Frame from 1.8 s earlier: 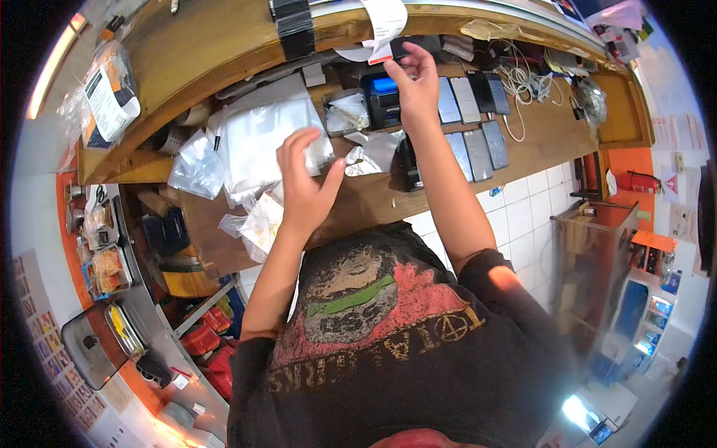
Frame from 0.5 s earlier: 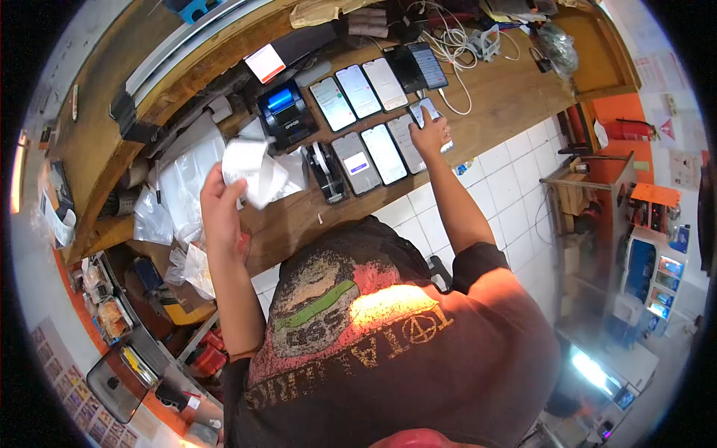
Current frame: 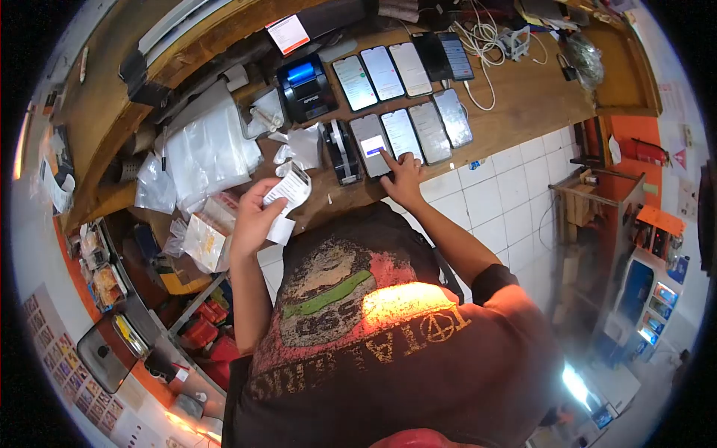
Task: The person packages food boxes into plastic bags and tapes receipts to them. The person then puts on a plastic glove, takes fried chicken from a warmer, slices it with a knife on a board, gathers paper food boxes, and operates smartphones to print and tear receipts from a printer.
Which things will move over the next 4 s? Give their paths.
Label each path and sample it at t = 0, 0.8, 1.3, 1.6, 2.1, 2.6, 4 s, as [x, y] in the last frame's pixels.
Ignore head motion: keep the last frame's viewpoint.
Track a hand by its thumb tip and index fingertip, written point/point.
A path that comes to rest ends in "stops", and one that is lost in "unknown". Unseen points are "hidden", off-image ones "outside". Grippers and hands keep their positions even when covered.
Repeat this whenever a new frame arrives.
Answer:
long white printed receipt: [288, 196] [349, 209] [356, 206] [354, 203] [223, 260] [201, 258] [225, 268]
clear plastic bag of food boxes: [211, 233] [211, 233] [211, 233] [211, 233] [211, 233] [211, 233] [184, 232]
left hand: [285, 200]/[286, 185] [352, 199]/[360, 192] [352, 194]/[359, 195] [349, 192]/[350, 200] [213, 270]/[211, 264] [189, 261]/[188, 255] [185, 275]/[189, 257]
right hand: [385, 179]/[382, 152] [346, 169]/[349, 172] [363, 233]/[369, 234] [363, 230]/[369, 233] [256, 271]/[257, 266] [227, 273]/[228, 265] [188, 265]/[181, 213]

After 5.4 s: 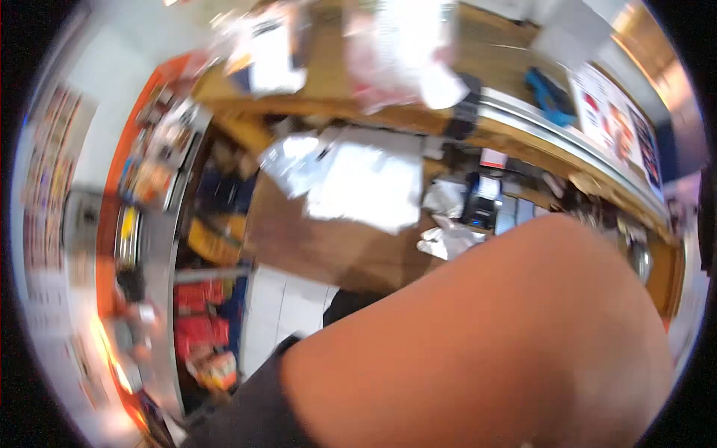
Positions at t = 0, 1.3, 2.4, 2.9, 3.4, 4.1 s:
white printed receipt: [488, 187] [500, 186] [449, 240] [520, 172] [504, 175] [510, 138]
left hand: [651, 290]/[653, 287] [374, 260]/[379, 257] [447, 241]/[445, 226] [540, 142]/[536, 124] [522, 144]/[530, 133] [526, 149]/[528, 127]
right hand: [483, 254]/[477, 246] [504, 183]/[508, 183] [457, 255]/[459, 251] [512, 225]/[502, 212] [500, 218]/[492, 207] [494, 206]/[505, 189]

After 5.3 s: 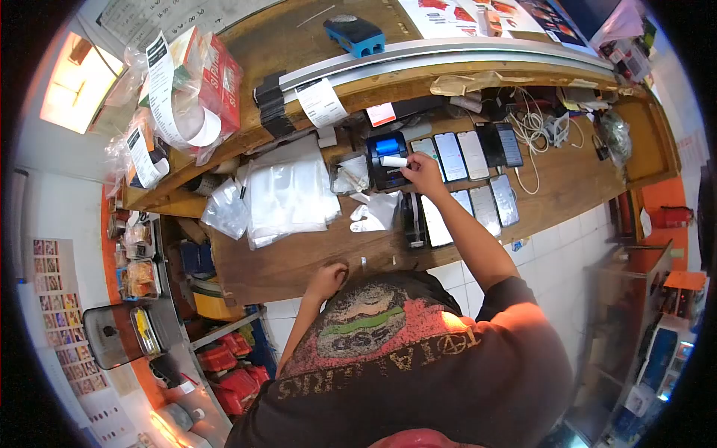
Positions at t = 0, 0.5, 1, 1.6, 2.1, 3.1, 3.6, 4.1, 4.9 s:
white printed receipt: [393, 161] [396, 169] [359, 198] [411, 295] [373, 431] outside hidden hidden hidden
left hand: [342, 275]/[345, 269] [354, 275]/[355, 269] [350, 262]/[347, 247] [408, 281]/[408, 277] [382, 439]/[384, 437] outside unknown
right hand: [402, 170]/[408, 166] [405, 183]/[411, 179] [361, 217]/[364, 208] [397, 310]/[408, 300] [356, 420]/[362, 418] outside outside outside outside

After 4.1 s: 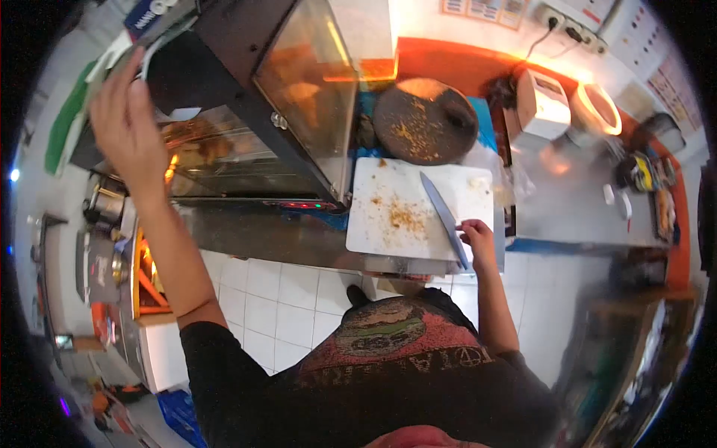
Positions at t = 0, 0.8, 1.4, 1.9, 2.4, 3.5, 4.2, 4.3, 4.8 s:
white printed receipt: [168, 110] [152, 101] [152, 101] [152, 101] [152, 101] hidden hidden hidden hidden
left hand: [139, 77]/[143, 49] [381, 226]/[387, 216] [395, 219]/[392, 215] [308, 224]/[352, 214] [271, 226]/[302, 205] [479, 366]/[474, 352] [573, 355]/[567, 346] [602, 369]/[599, 362] [582, 375]/[582, 369]
right hand: [465, 225]/[462, 224] [518, 179]/[521, 178] [420, 221]/[426, 216] [342, 255]/[341, 252] [305, 288]/[302, 286] [496, 446]/[498, 440] outside outside [591, 445]/outside

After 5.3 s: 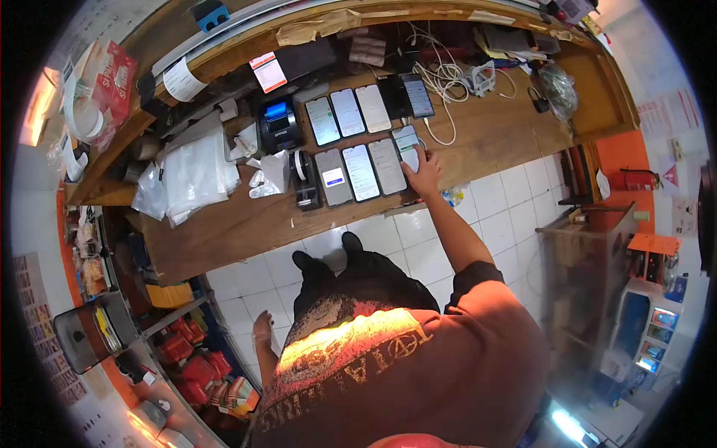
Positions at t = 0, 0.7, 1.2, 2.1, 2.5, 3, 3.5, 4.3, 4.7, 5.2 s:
left hand: [268, 313]/[268, 307] [285, 322]/[284, 318] [288, 326]/[287, 322] [290, 324]/[289, 319] [291, 324]/[291, 320] [291, 323]/[290, 319] [291, 328]/[292, 325] [273, 301]/[270, 296] [258, 229]/[257, 233] [273, 244]/[267, 253]
right hand: [402, 164]/[416, 145] [401, 164]/[415, 145] [405, 167]/[417, 145] [426, 173]/[428, 153] [427, 171]/[427, 154] [416, 168]/[417, 151] [343, 206]/[341, 181] [384, 206]/[391, 196] [430, 197]/[420, 197] [428, 196]/[421, 200]

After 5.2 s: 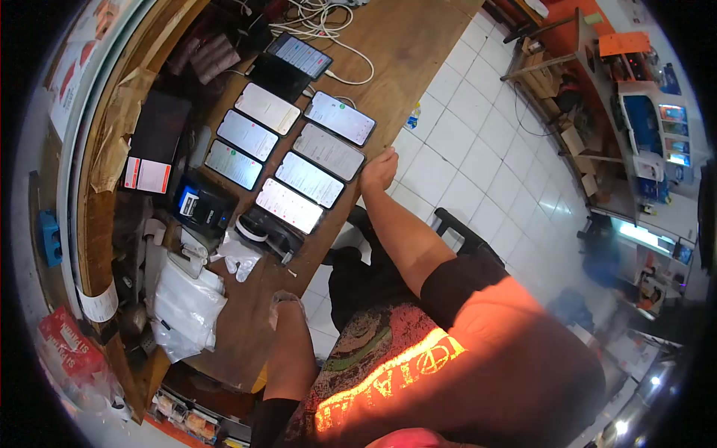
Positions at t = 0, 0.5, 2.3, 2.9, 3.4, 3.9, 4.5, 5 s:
white printed receipt: [188, 203] [188, 203] [188, 203] [175, 194] [176, 193] [172, 195] [165, 204] [178, 242]
left hand: [293, 296]/[295, 306] [297, 309]/[296, 309] [277, 304]/[283, 318] [276, 302]/[281, 324] [276, 300]/[281, 327] [279, 304]/[284, 325] [282, 296]/[282, 328] [285, 294]/[288, 321]
right hand: [391, 148]/[385, 154] [391, 148]/[385, 154] [197, 208]/[180, 190] [173, 199]/[174, 193] [165, 193]/[165, 186] [156, 194]/[157, 184] [150, 202]/[150, 193] [188, 267]/[191, 260]

